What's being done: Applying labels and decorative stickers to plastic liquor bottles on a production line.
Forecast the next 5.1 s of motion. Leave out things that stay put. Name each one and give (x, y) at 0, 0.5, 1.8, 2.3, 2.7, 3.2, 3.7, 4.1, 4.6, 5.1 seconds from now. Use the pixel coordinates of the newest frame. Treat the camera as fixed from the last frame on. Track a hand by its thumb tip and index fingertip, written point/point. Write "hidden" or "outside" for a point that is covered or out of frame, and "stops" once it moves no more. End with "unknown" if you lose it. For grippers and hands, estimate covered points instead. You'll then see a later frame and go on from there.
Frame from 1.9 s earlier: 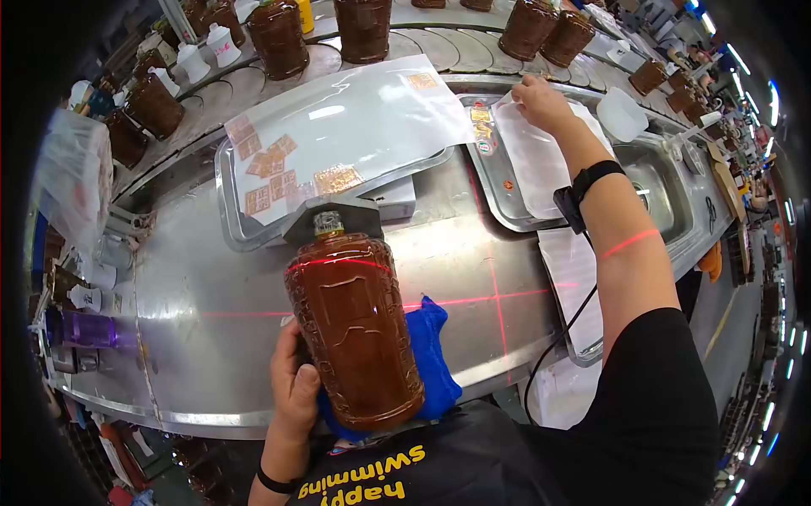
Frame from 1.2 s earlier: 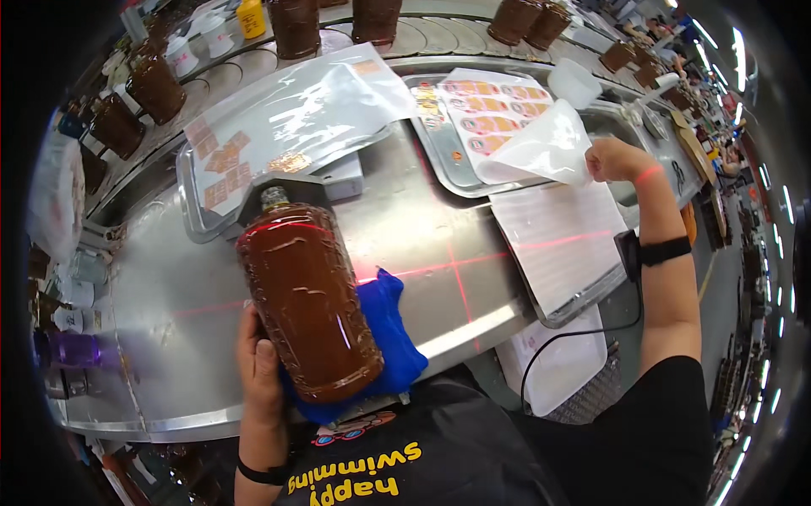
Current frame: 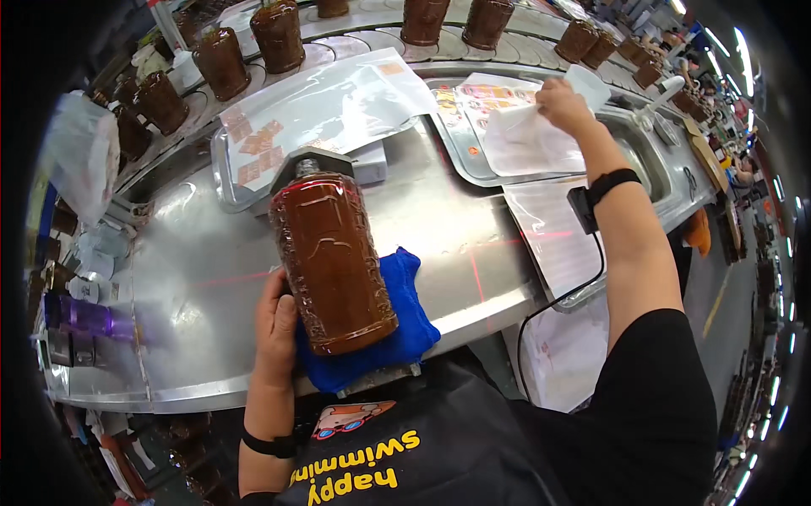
brown liquor bottle: (332, 262) (315, 251) (328, 305) (332, 280) (342, 260) (343, 252) (340, 251) (317, 251) (330, 256) (330, 256)
clear label with gold characters: (533, 94) (533, 94) (537, 99) (496, 67) (467, 94) (423, 171) (329, 244) (318, 241) stops
white cover sheet: (530, 139) (709, 208) hidden hidden hidden hidden hidden hidden hidden hidden
white cover sheet: (555, 233) (555, 233) (555, 233) (555, 233) (555, 233) (555, 233) (555, 233) (555, 233) (555, 233) (573, 227)
left hand: (285, 294)/(303, 265) (273, 288)/(292, 259) (260, 298)/(291, 281) (280, 289)/(300, 277) (296, 293)/(306, 267) (363, 326)/(278, 263) (323, 306)/(271, 237) (296, 276)/(254, 223) (398, 369)/(378, 319) (451, 354)/(470, 330)
right hand: (544, 112)/(537, 103) (716, 238)/(714, 233) (554, 103)/(568, 108) (505, 44)/(515, 52) (472, 89)/(476, 84) (478, 122)/(493, 116) (329, 173)/(341, 162) (446, 182)/(455, 176) (533, 276)/(554, 267) (546, 296)/(559, 282)

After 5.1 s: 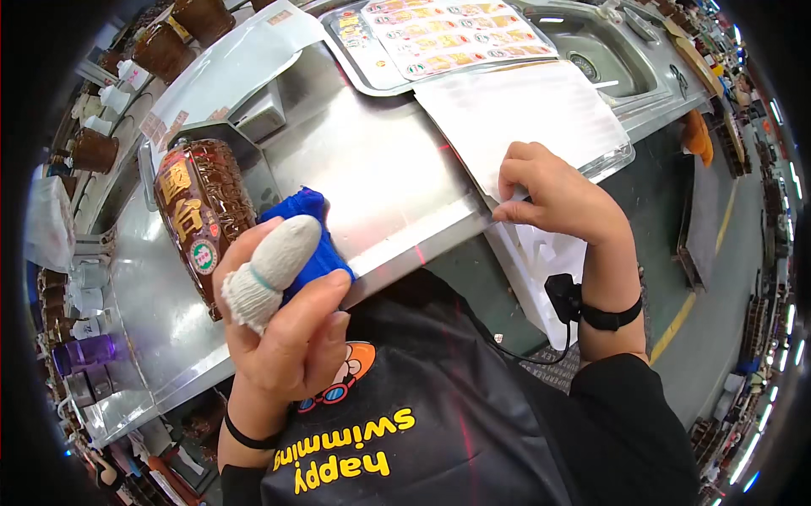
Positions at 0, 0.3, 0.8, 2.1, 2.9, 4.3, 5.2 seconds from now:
white cover sheet: (522, 124) (522, 121) (565, 106) hidden hidden hidden hidden
left hand: (333, 305)/(337, 274) (380, 280)/(397, 252) (395, 272)/(415, 245) (384, 301)/(398, 279) (233, 320)/(200, 284) (246, 326)/(237, 307) (227, 323)/(205, 308)
right hand: (502, 213)/(515, 193) (523, 179)/(533, 174) (612, 119)/(628, 109) (498, 190)/(512, 167) (404, 227)/(387, 210) (396, 215)/(386, 198) (391, 268)/(386, 259)

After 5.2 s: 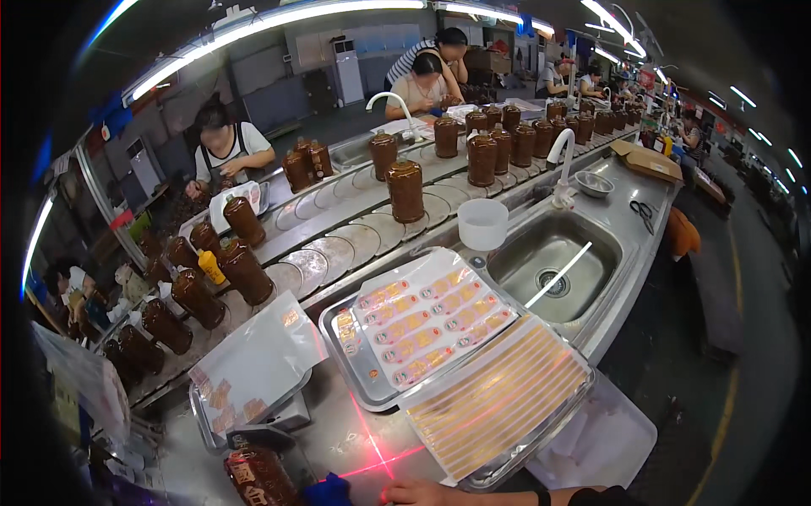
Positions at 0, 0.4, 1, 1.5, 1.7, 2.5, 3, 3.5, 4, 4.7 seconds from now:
right hand: outside outside outside outside/(383, 504) outside/(388, 501) (397, 503)/(390, 497) stops

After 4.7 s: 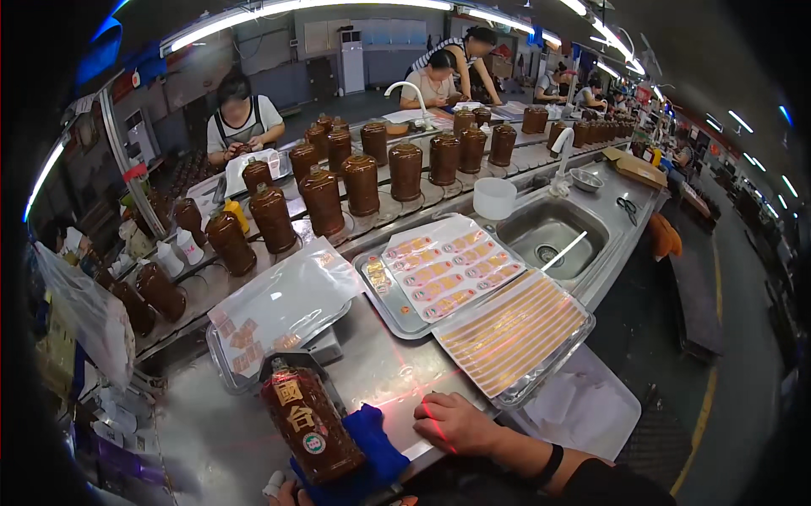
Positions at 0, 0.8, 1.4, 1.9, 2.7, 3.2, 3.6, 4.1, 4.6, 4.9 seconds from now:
brown liquor bottle: (310, 423) (310, 423) (310, 423) (305, 424) (303, 424) (308, 424) (294, 434) (289, 442) (303, 435) (321, 424)
clear label with gold characters: (299, 415) (299, 415) (299, 415) (296, 413) (311, 407) (484, 254) (554, 262) (567, 272) (553, 260) (537, 244)
left hand: (300, 489)/(291, 478) (290, 469)/(269, 449) (291, 399)/(270, 380) (292, 386)/(281, 372) (278, 413)/(265, 388) (269, 435)/(261, 408) (262, 468)/(268, 444) (271, 475)/(267, 452) (277, 469)/(279, 448) (292, 457)/(290, 436)
right hand: (428, 435)/(424, 431) (421, 417)/(404, 410) (322, 381)/(309, 360) (328, 365)/(305, 346) (327, 367)/(328, 361) (496, 226)/(501, 225) (557, 247)/(563, 244) (568, 269)/(569, 262) (558, 255)/(562, 249) (530, 221)/(536, 218)

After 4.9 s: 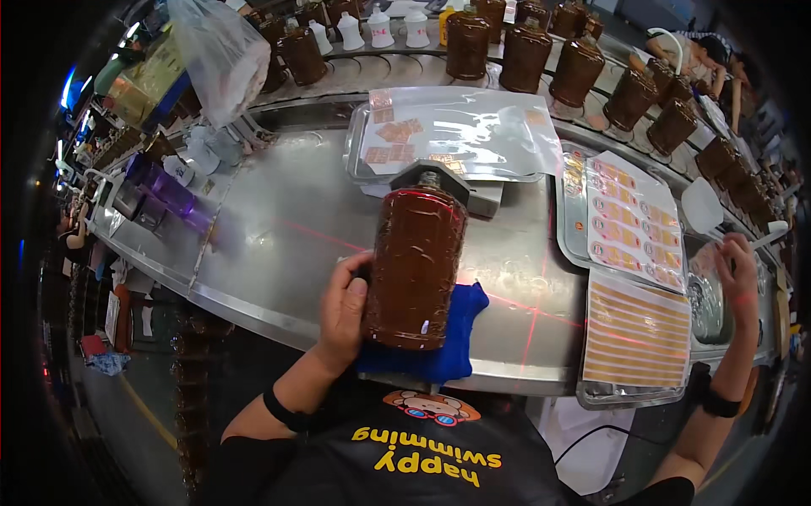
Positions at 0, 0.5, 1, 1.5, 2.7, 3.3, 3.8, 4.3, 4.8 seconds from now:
clear label with gold characters: (708, 278) (491, 258) (416, 254) stops
left hand: (357, 281)/(371, 257) (352, 265)/(362, 224) (413, 285)/(380, 216) (410, 283)/(381, 214) (411, 283)/(380, 211) (410, 282)/(381, 216) (401, 244)/(383, 203) (401, 251)/(380, 198) (406, 241)/(384, 192)
right hand: (719, 254)/(725, 257) (542, 219)/(553, 214) (432, 213)/(446, 208) (432, 214)/(446, 209) (430, 209)/(446, 206) (428, 211)/(447, 212) (429, 209)/(447, 207) (453, 270)/(457, 226) (433, 311)/(433, 257)

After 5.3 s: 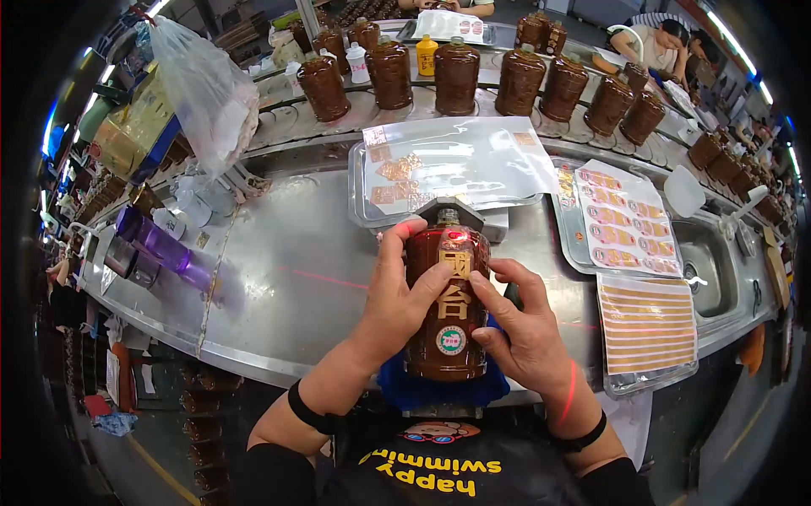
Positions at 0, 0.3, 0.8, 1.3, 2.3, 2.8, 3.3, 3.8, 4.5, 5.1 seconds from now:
left hand: (448, 267)/(424, 228) (441, 256)/(428, 229) (431, 248)/(428, 222) (432, 245)/(427, 220) (444, 245)/(432, 228) (397, 278)/(398, 240) (366, 352)/(357, 321) (368, 352)/(358, 324) (377, 352)/(365, 324) (378, 357)/(372, 330)
right hand: (471, 333)/(473, 280) (469, 329)/(468, 277) (470, 329)/(471, 275) (471, 328)/(470, 276) (470, 331)/(469, 278) (488, 346)/(502, 296) (512, 360)/(514, 340) (514, 355)/(516, 338) (520, 352)/(521, 337) (521, 354)/(522, 338)

